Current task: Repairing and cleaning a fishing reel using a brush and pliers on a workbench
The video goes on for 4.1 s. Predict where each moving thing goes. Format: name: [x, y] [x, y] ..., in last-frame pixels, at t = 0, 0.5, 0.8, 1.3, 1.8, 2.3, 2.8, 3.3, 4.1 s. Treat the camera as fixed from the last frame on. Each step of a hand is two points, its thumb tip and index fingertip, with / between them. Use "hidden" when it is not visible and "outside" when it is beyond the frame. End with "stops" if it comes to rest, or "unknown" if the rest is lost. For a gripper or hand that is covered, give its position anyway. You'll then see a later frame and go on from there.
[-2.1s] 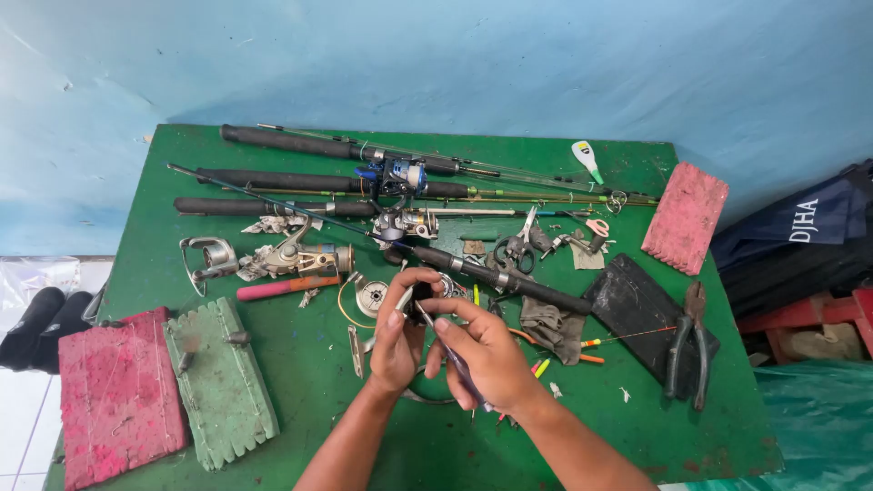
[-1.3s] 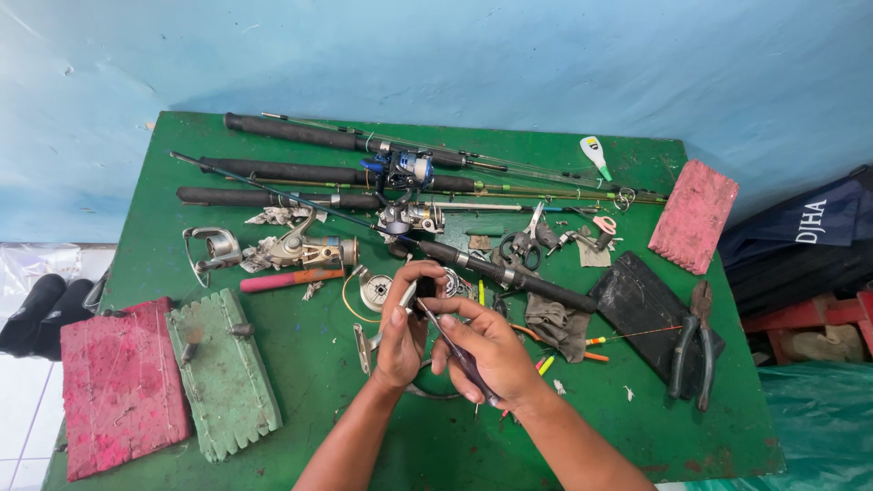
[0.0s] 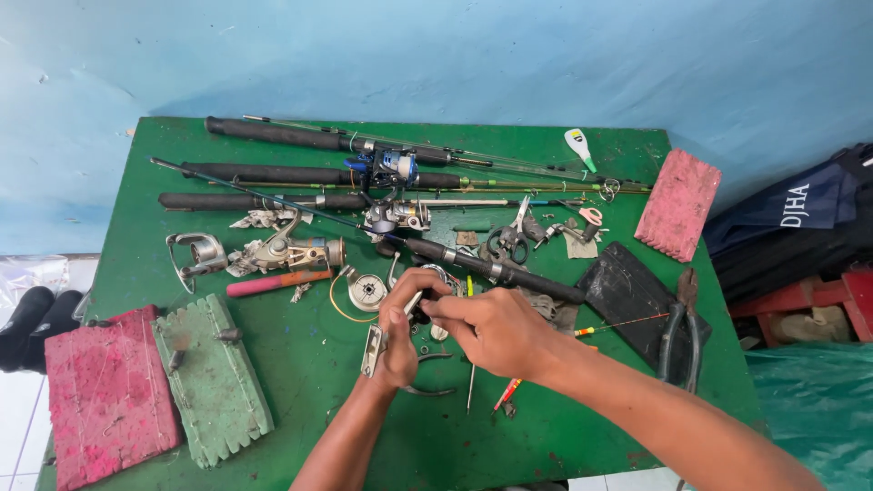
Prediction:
silver open reel body: [406, 308] [411, 301] [412, 299] [414, 300] [413, 300] [411, 297] [404, 293] [422, 295] [422, 276]
blue-handled screwdriver: hidden hidden hidden [517, 324] [523, 317] [509, 276] hidden hidden [482, 282]
left hand: [386, 309]/[451, 289] [410, 296]/[456, 278] [411, 287]/[456, 272] [410, 292]/[448, 276] [407, 287]/[444, 268] [411, 288]/[451, 267] [403, 291]/[434, 256] [424, 298]/[451, 262] [423, 308]/[428, 256]
right hand: [443, 314]/[430, 319] [460, 300]/[436, 291] [456, 300]/[448, 284] [434, 288]/[442, 297] [437, 295]/[446, 301] [438, 279]/[443, 298] [419, 294]/[420, 289] [428, 294]/[432, 298] [474, 280]/[466, 247]

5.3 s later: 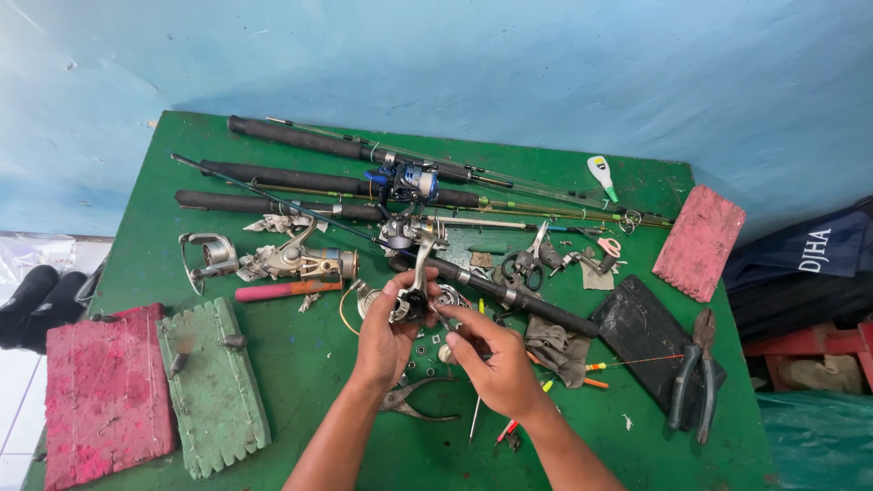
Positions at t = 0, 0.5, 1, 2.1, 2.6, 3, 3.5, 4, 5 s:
silver open reel body: [413, 295] [418, 302] [415, 302] [437, 306] [443, 307] [439, 307] [432, 308] [432, 310] [448, 318]
blue-handled screwdriver: hidden hidden hidden hidden hidden hidden hidden [532, 345] [497, 314]
left hand: [391, 284]/[428, 273] [399, 285]/[437, 277] [389, 278]/[438, 279] [421, 311]/[450, 292] [427, 312]/[453, 290] [426, 310]/[452, 283] [419, 302]/[448, 281] [419, 302]/[447, 282] [439, 317]/[463, 285]
right hand: [451, 342]/[439, 310] [444, 341]/[433, 307] [451, 335]/[440, 310] [459, 336]/[452, 317] [456, 334]/[464, 309] [461, 328]/[460, 310] [466, 327]/[459, 317] [464, 331]/[456, 314] [454, 311]/[449, 314]

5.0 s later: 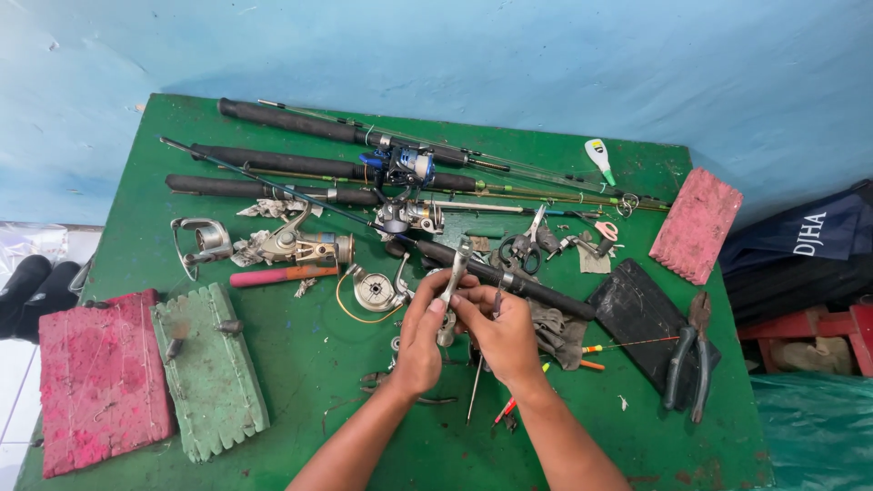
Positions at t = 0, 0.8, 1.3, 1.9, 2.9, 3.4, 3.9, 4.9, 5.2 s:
silver open reel body: [449, 304] [446, 299] [428, 287] [428, 284] [388, 275] [428, 292] [441, 285] [433, 276] [434, 278]
left hand: [439, 303]/[463, 272] [430, 290]/[462, 268] [392, 266]/[446, 254] [392, 266]/[444, 252] [335, 256]/[408, 239] [377, 266]/[455, 264] [423, 278]/[446, 256] [439, 285]/[445, 263] [437, 285]/[439, 260]
right hand: [455, 297]/[449, 301] [457, 305]/[458, 300] [466, 304]/[456, 296] [451, 308]/[444, 305] [485, 281]/[475, 276] [446, 305]/[451, 293] [473, 295]/[464, 288] [471, 292]/[459, 288] [466, 294]/[458, 288]

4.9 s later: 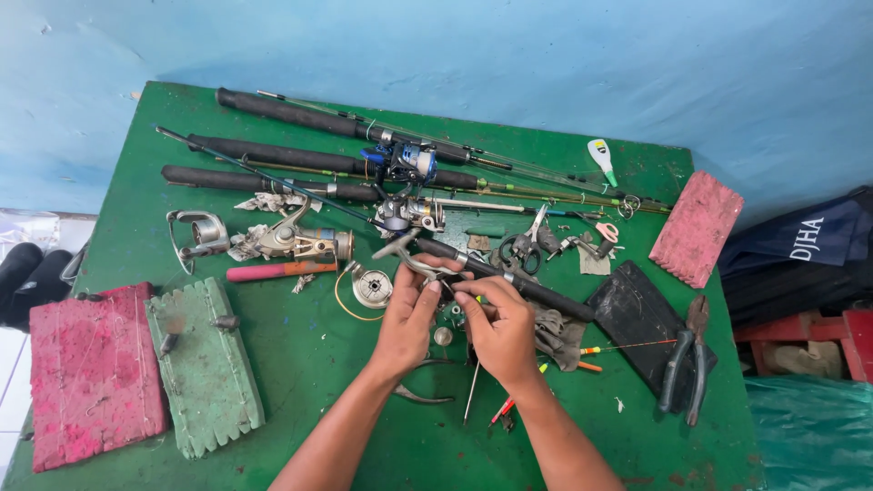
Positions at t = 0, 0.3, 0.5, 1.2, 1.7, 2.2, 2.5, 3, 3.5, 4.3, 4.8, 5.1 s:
silver open reel body: [431, 274] [432, 276] [432, 276] [425, 274] [415, 265] [419, 264] [417, 264] [414, 268] [416, 271] [441, 272] [440, 269] [423, 271]
blue-handled screwdriver: hidden hidden hidden [485, 333] [469, 351] [453, 369] [444, 379] [462, 367] [459, 374] [453, 384] stops
thin metal reel shaft: [471, 390] [471, 390] [471, 390] [471, 390] [471, 390] [471, 390] [471, 390] [471, 390] [471, 390] [471, 390] [471, 390] [502, 402]
left hand: [436, 283]/[443, 261] [435, 283]/[437, 258] [431, 282]/[433, 258] [412, 288]/[415, 241] [406, 284]/[400, 232] [408, 292]/[405, 231] [408, 291]/[405, 231] [401, 293]/[402, 232] [398, 290]/[408, 231] [439, 306]/[426, 230] [433, 295]/[420, 228] [404, 292]/[419, 233]
right hand: [468, 291]/[457, 286] [463, 292]/[455, 287] [462, 293]/[462, 270] [471, 295]/[463, 283] [476, 308]/[467, 295] [454, 381]/[440, 370] [452, 385]/[439, 364] [466, 387]/[459, 362] [440, 385]/[423, 368] [502, 361]/[531, 375] [526, 379]/[524, 369] [517, 385]/[513, 381]

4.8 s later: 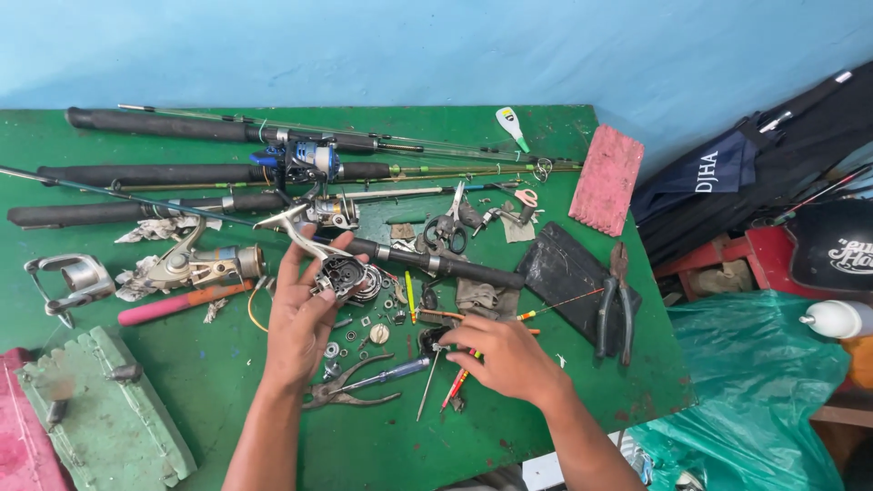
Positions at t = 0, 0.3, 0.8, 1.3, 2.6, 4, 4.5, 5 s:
silver open reel body: [336, 266] [316, 272] [295, 275] [312, 285] [310, 278] [320, 267] [334, 276] [334, 280]
left hand: [331, 296]/[306, 227] [295, 299]/[307, 233] [264, 304]/[285, 230] [286, 315]/[312, 239] [286, 305]/[302, 231] [315, 300]/[298, 232] [350, 305]/[310, 264] [364, 307]/[342, 239]
right hand: [451, 357]/[447, 348] [444, 365]/[439, 362] [448, 368]/[444, 363] [442, 319]/[445, 310] [479, 279]/[469, 273] [380, 279]/[370, 273] [367, 267]/[364, 254] [346, 264]/[343, 265]

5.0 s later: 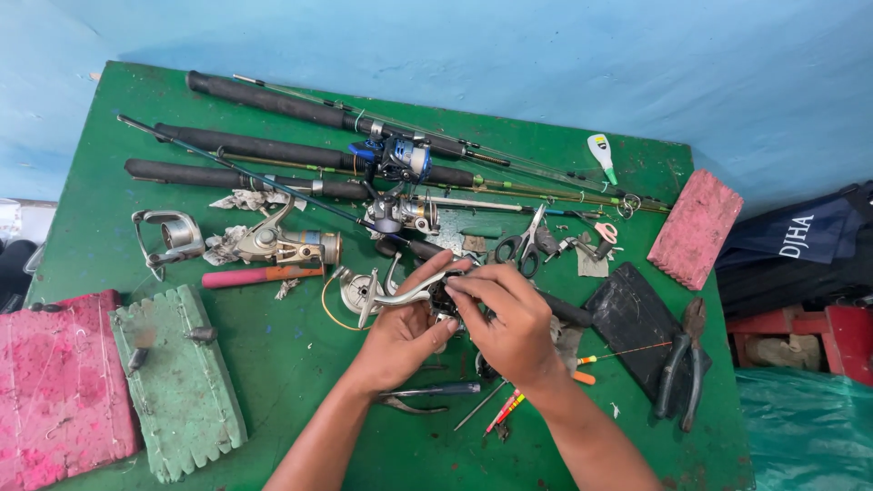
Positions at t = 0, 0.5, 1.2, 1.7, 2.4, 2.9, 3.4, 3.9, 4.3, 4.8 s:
orange-handled brush: [580, 376] [580, 376] [580, 376] [580, 376] [580, 376] [580, 376] [580, 376] [509, 354] [506, 353] [539, 287]
left hand: [457, 324]/[447, 250] [452, 318]/[446, 252] [445, 333]/[447, 274] [454, 333]/[460, 270] [446, 337]/[460, 305] [439, 319]/[441, 254] [423, 315]/[436, 263] [414, 314]/[429, 256] [404, 306]/[427, 252] [423, 310]/[440, 258]
right hand: [453, 279]/[452, 280] [441, 287]/[431, 284] [468, 284]/[453, 283] [462, 310]/[448, 302] [463, 294]/[456, 299] [557, 280]/[552, 272] [567, 287]/[560, 282] [522, 359]/[528, 348] [516, 359]/[518, 352] [508, 285]/[495, 272]

